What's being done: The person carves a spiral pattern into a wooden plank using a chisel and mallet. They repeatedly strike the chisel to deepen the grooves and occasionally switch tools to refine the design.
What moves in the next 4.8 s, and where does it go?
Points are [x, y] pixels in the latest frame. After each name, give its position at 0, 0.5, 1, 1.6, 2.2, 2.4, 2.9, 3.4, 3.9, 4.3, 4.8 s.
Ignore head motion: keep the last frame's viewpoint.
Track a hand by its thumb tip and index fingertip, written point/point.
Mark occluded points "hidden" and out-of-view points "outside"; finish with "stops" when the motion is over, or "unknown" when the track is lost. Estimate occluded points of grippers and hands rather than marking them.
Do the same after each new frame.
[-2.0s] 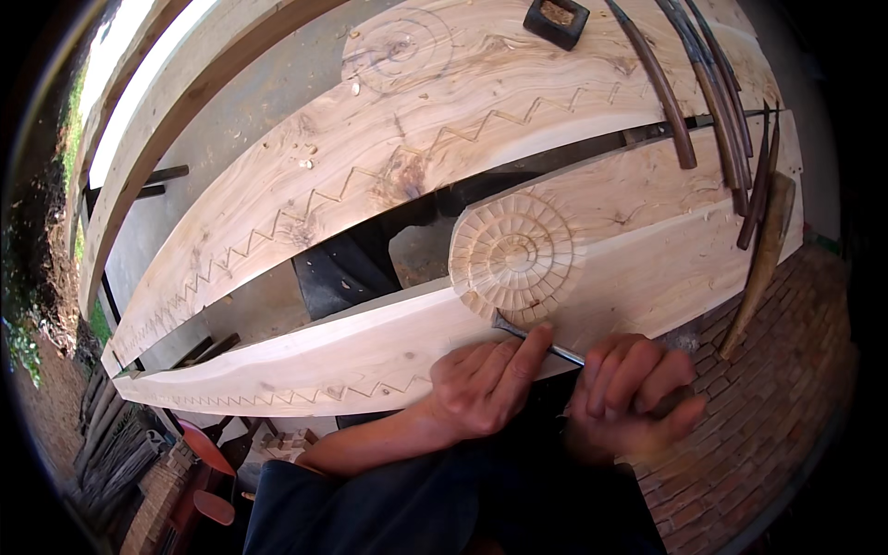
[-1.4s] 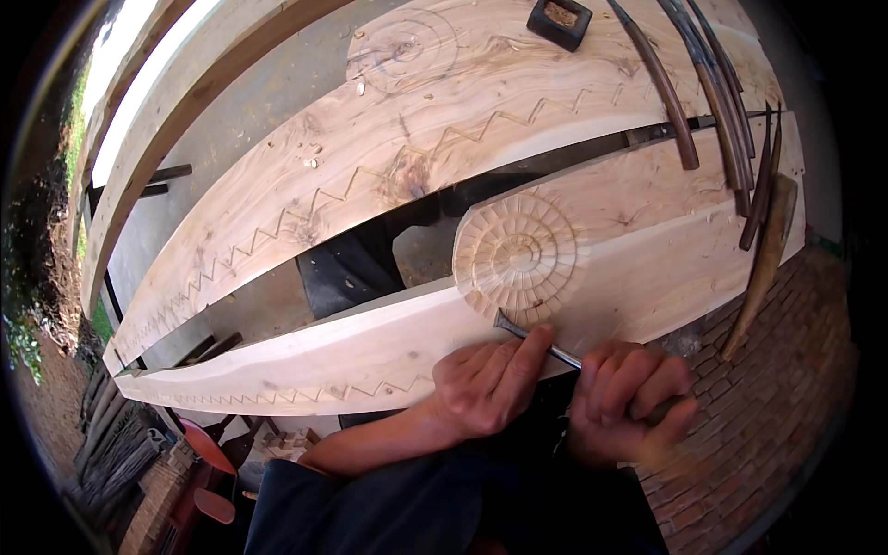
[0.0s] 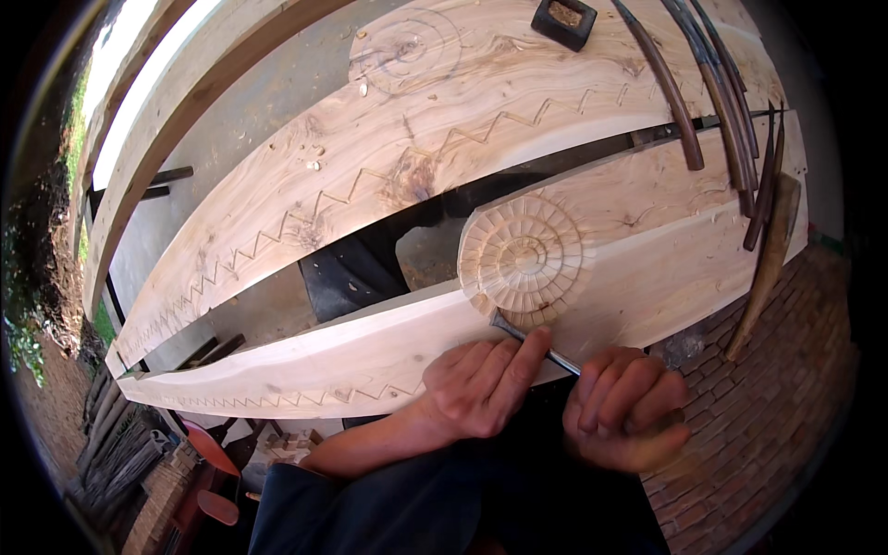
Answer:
steel carving chisel with wooden handle: [572, 369] [572, 362] [567, 376] [568, 371] [572, 368] [573, 363] [566, 370] [549, 398] [644, 404] [645, 429] [624, 453]
left hand: [519, 355]/[536, 322] [521, 347]/[540, 316] [523, 352]/[537, 331] [520, 358]/[534, 325] [519, 356]/[535, 321] [521, 355]/[537, 321] [521, 351]/[533, 326] [510, 360]/[521, 347] [485, 340]/[480, 298] [513, 360]/[509, 320] [505, 340]/[496, 313]
right hand: [690, 447]/[629, 422] [708, 410]/[639, 404] [680, 465]/[621, 432] [685, 456]/[624, 428] [690, 448]/[628, 420] [700, 427]/[632, 412] [683, 442]/[622, 425] [662, 508]/[604, 469] [720, 488]/[679, 453] [716, 499]/[670, 470] [690, 524]/[649, 482]

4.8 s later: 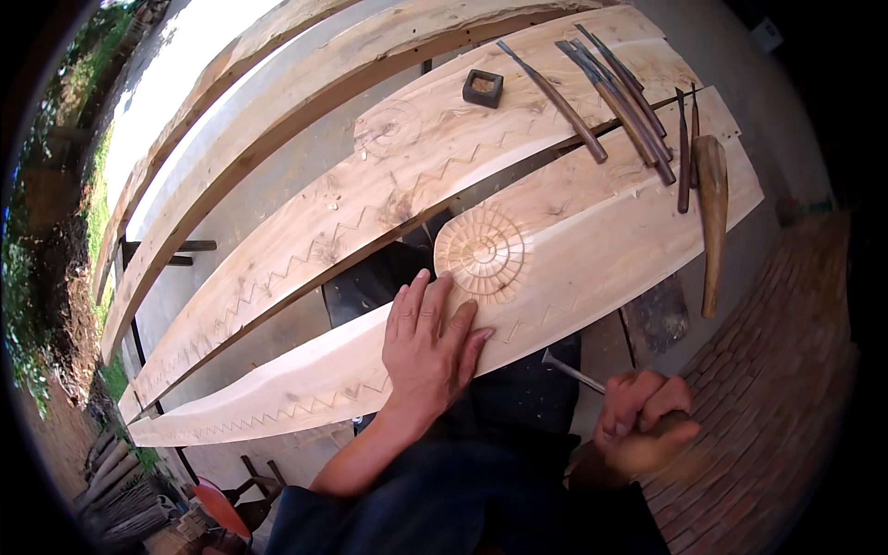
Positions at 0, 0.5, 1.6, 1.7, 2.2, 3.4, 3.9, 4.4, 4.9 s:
steel carving chisel with wooden handle: [598, 387] [535, 356] [516, 324] [516, 325] [519, 320] [505, 338] stops
left hand: [484, 331]/[471, 306] [503, 354]/[508, 329] [477, 340]/[488, 298] [477, 341]/[488, 298] [483, 327]/[493, 299] [476, 332]/[483, 307] stops
right hand: [699, 438]/[641, 421] [652, 404]/[590, 392] [634, 362]/[569, 360] [637, 357]/[569, 365] [611, 336]/[576, 353] [573, 398]/[540, 391] [584, 398]/[554, 397] [609, 411]/[559, 397] [609, 409]/[554, 388]

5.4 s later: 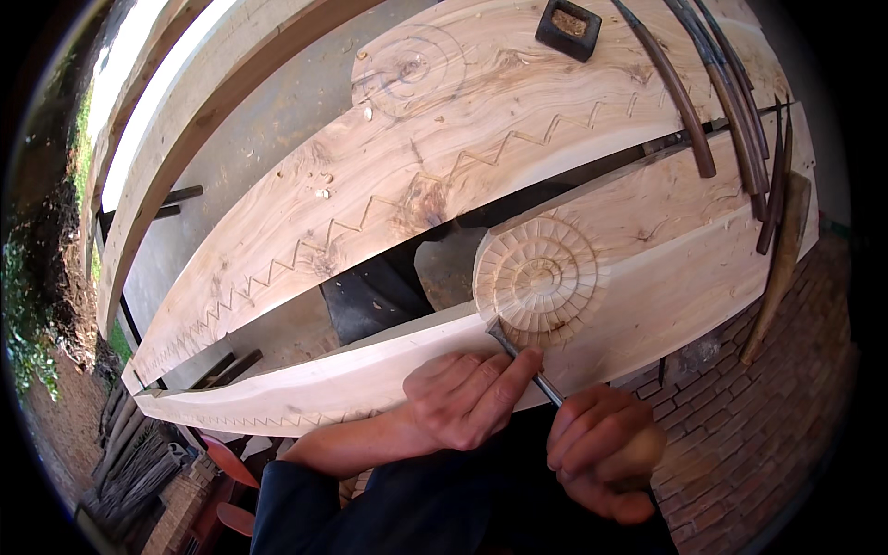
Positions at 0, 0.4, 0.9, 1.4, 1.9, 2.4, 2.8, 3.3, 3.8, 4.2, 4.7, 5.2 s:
steel carving chisel with wooden handle: [555, 398] [557, 397] [559, 395] [552, 399] [539, 392] [544, 414] [552, 400] [561, 389] [549, 398] [554, 417] [551, 400] [582, 336]
left hand: [515, 368]/[529, 343] [517, 365]/[531, 341] [510, 365]/[532, 341] [507, 368]/[533, 342] [504, 358]/[522, 345] [522, 367]/[531, 361] [516, 360]/[533, 346] [517, 355]/[534, 335] [512, 365]/[521, 348] [522, 374]/[530, 364] [519, 358]/[527, 343] [481, 332]/[490, 322]
right hand: [647, 527]/[598, 473] [647, 526]/[600, 470] [649, 516]/[603, 464] [633, 526]/[592, 469] [582, 538]/[559, 470] outside/[563, 492] [635, 527]/[593, 471] [664, 488]/[604, 452] [631, 518]/[577, 469] [630, 536]/[592, 487] [634, 525]/[589, 470] [543, 479]/[537, 386]

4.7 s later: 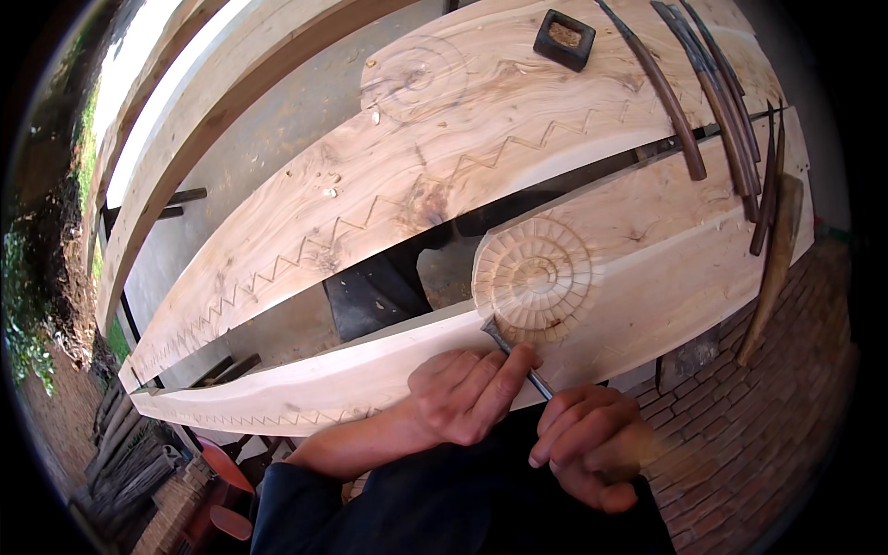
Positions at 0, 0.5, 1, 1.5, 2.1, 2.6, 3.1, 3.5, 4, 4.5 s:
steel carving chisel with wooden handle: [547, 394] [576, 326] [369, 204] [476, 162] [487, 167] [503, 169] [502, 126] [518, 174] [534, 243] [526, 277]
left hand: [515, 357]/[524, 340] [479, 329]/[487, 319] [458, 301]/[461, 297] [472, 296]/[478, 280] [474, 295]/[474, 284] [477, 297]/[480, 283] [480, 299]/[482, 284] [483, 302]/[484, 286] [476, 319]/[477, 314] [477, 306]/[488, 292]
right hand: [632, 516]/[585, 463] [538, 437]/[532, 369] [279, 292]/[386, 292] [316, 310]/[415, 314] [346, 297]/[428, 310] [356, 306]/[450, 336] unknown

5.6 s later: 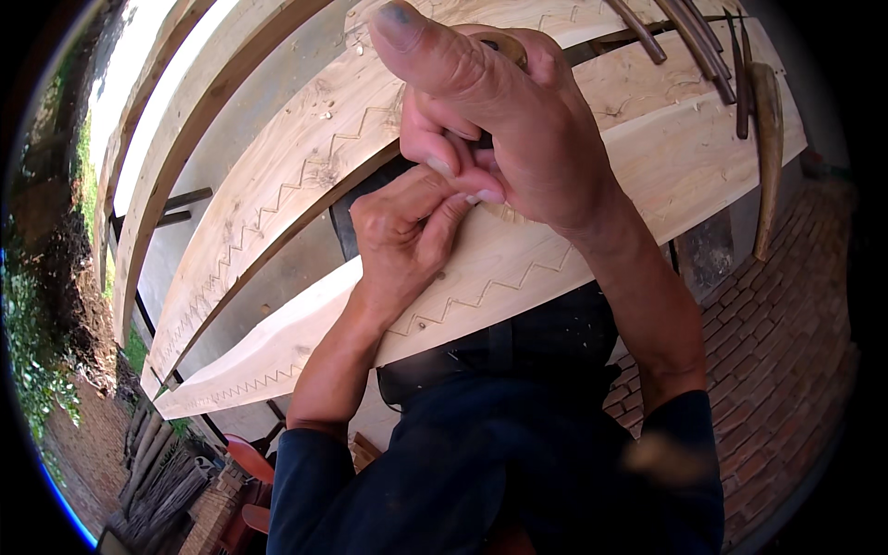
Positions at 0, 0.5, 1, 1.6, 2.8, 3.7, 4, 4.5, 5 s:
steel carving chisel with wooden handle: [501, 51] [533, 95] [560, 281] [549, 267] [542, 262] [545, 264] [556, 249] [554, 256] [549, 279]
left hand: [468, 194]/[480, 179] [478, 202]/[483, 189] [528, 257]/[534, 226] [520, 251]/[526, 222] [515, 253]/[524, 219] [522, 253]/[526, 220] [516, 252]/[529, 211] [501, 260]/[519, 216] [510, 264]/[518, 235]
right hand: [361, 86]/[370, 125] [387, 97]/[442, 133] [609, 436]/[599, 368] [629, 413]/[595, 356] [609, 392]/[594, 346] [630, 393]/[600, 350] [692, 332]/[623, 326] [692, 336]/[613, 336] [672, 393]/[610, 367]

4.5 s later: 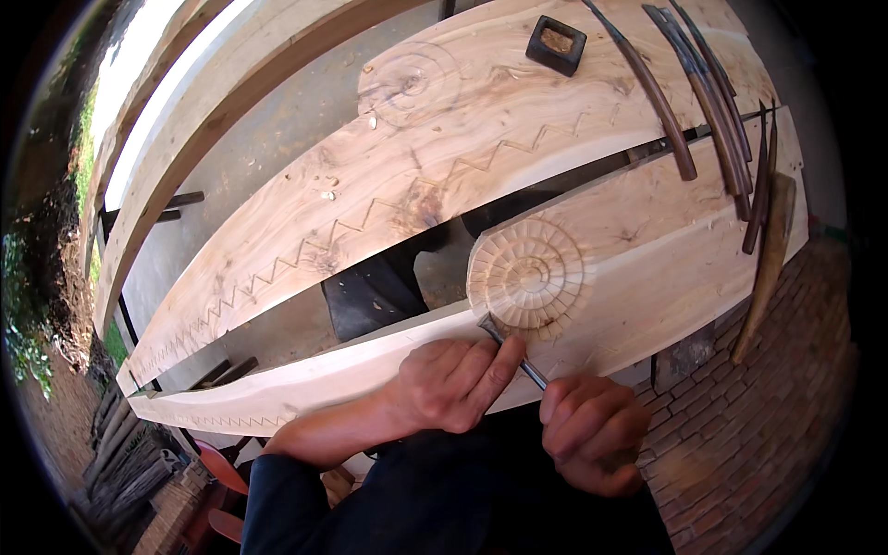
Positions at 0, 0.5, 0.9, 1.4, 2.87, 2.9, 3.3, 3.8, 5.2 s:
steel carving chisel with wooden handle: [541, 383] [533, 407] [546, 388] [546, 384] [538, 398] [539, 398] [538, 393] [538, 391] [543, 437]
left hand: [490, 363]/[515, 331] [498, 371]/[511, 354] [495, 364]/[520, 337] [492, 363]/[518, 333] [512, 368]/[523, 346] [511, 368]/[522, 344] [509, 359]/[520, 341] [507, 359]/[521, 337] [520, 397]/[526, 393]
right hand: [641, 485]/[580, 459] [611, 527]/[571, 486] [638, 498]/[587, 461] [652, 482]/[591, 452] [598, 512]/[576, 475] [598, 510]/[577, 474] [600, 503]/[577, 470] [593, 505]/[576, 469] [592, 554]/[578, 505]

